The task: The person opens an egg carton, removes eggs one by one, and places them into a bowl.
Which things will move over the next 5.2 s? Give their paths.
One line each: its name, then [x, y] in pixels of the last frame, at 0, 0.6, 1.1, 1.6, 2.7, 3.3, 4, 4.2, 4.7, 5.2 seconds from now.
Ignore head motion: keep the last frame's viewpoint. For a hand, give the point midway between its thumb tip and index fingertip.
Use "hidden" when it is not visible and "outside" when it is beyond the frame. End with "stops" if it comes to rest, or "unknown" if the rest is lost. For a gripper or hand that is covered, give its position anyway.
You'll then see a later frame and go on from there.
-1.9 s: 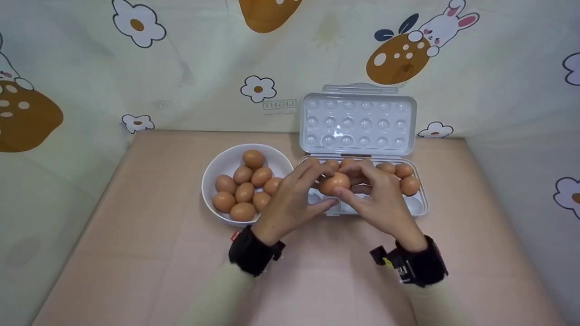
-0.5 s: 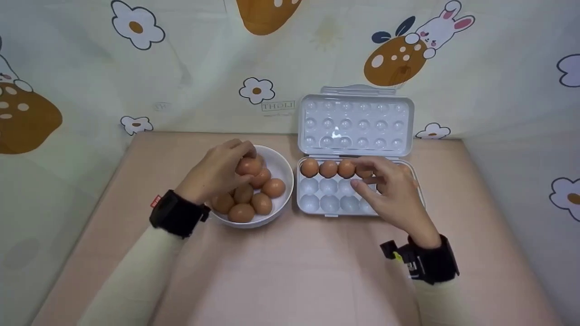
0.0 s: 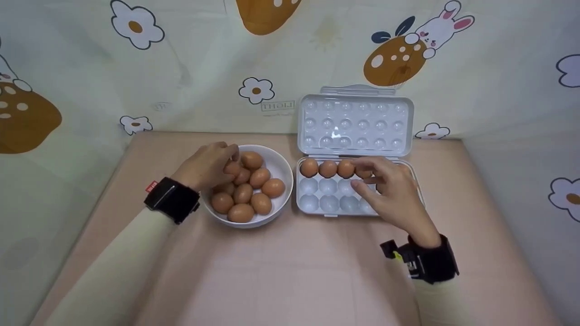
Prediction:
brown egg: [382, 187] [382, 187] [382, 187] [382, 187] [382, 187] [385, 188] [384, 188] [384, 187] [366, 175] [337, 184]
left hand: [232, 172] [228, 172] [227, 171] [229, 170] [300, 189] [314, 197] [315, 197] [314, 196] [316, 188] [321, 189]
right hand: [347, 175] [346, 177] [348, 178] [356, 176] [376, 187] [379, 191] [377, 189] [378, 188] [363, 179] [336, 184]

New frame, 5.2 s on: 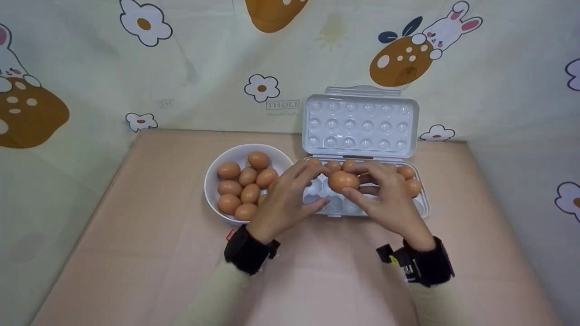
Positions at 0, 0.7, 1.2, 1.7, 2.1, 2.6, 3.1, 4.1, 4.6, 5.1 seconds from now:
brown egg: [343, 182] [330, 189] [295, 172] [265, 172] [260, 180] stops
left hand: [325, 188] [327, 192] [296, 176] [267, 176] [261, 185] [262, 187] [264, 186] [286, 182] [312, 191] [320, 197]
right hand: [340, 183] [327, 191] [342, 180] [358, 174] [362, 173] [362, 174] [364, 173] [391, 177] [399, 184] [402, 191]

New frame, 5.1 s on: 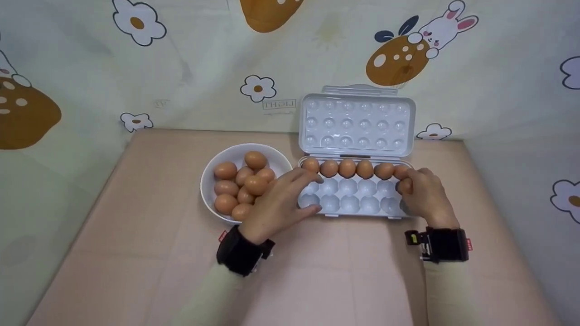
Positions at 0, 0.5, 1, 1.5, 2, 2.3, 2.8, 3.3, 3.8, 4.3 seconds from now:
brown egg: [404, 187] [403, 188] [405, 180] [357, 177] [331, 185] [326, 188] [321, 189] [276, 165] [245, 162] [242, 167]
left hand: [317, 197] [318, 197] [315, 193] [317, 185] [320, 189] [323, 192] [322, 191] [276, 168] [245, 165] [243, 169]
right hand: [399, 190] [400, 195] [396, 181] [354, 179] [330, 187] [326, 189] [324, 190] [333, 184] [342, 179] [343, 179]

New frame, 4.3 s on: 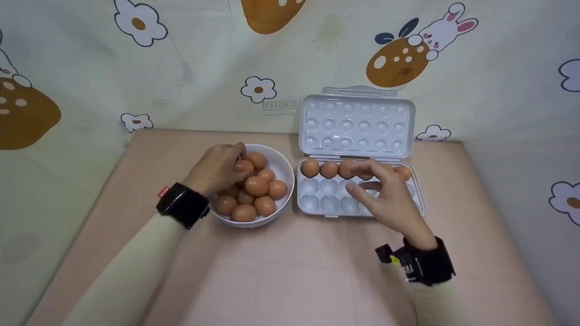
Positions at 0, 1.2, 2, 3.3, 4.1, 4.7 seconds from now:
brown egg: [243, 168] [243, 175] hidden hidden [241, 179] [241, 179]
brown egg: [310, 168] [310, 168] [310, 168] [306, 168] [317, 167] [313, 182]
left hand: [243, 170] [246, 177] [269, 172] [281, 183] [285, 174] [303, 185]
right hand: [343, 181] [341, 183] [321, 173] [306, 175] [313, 170] [311, 184]

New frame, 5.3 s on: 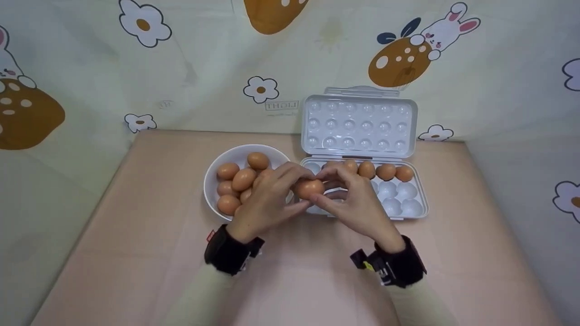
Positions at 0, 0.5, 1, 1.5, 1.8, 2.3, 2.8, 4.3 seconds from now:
brown egg: [310, 188] [263, 169] [229, 174] [225, 185] [222, 185] [221, 185] stops
left hand: [310, 190] [265, 172] [231, 178] [226, 188] [222, 189] [220, 188] [220, 188] [308, 199]
right hand: [309, 190] [314, 188] [319, 185] [320, 186] [320, 186] [319, 188] [325, 183] [328, 177]

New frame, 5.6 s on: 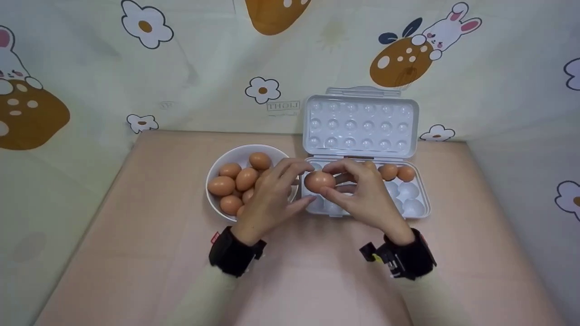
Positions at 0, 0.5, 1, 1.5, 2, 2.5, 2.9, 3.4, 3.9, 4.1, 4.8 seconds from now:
brown egg: [319, 181] [316, 189] [278, 176] [258, 187] [247, 193] stops
left hand: [311, 186] [315, 192] [279, 180] [257, 189] [246, 197] [243, 201] [242, 199] [241, 197] [277, 189] [292, 189] [323, 194]
right hand: [317, 185] [314, 191] [323, 184] [328, 183] [328, 183] [327, 184] [328, 185] [330, 184] [345, 174] stops

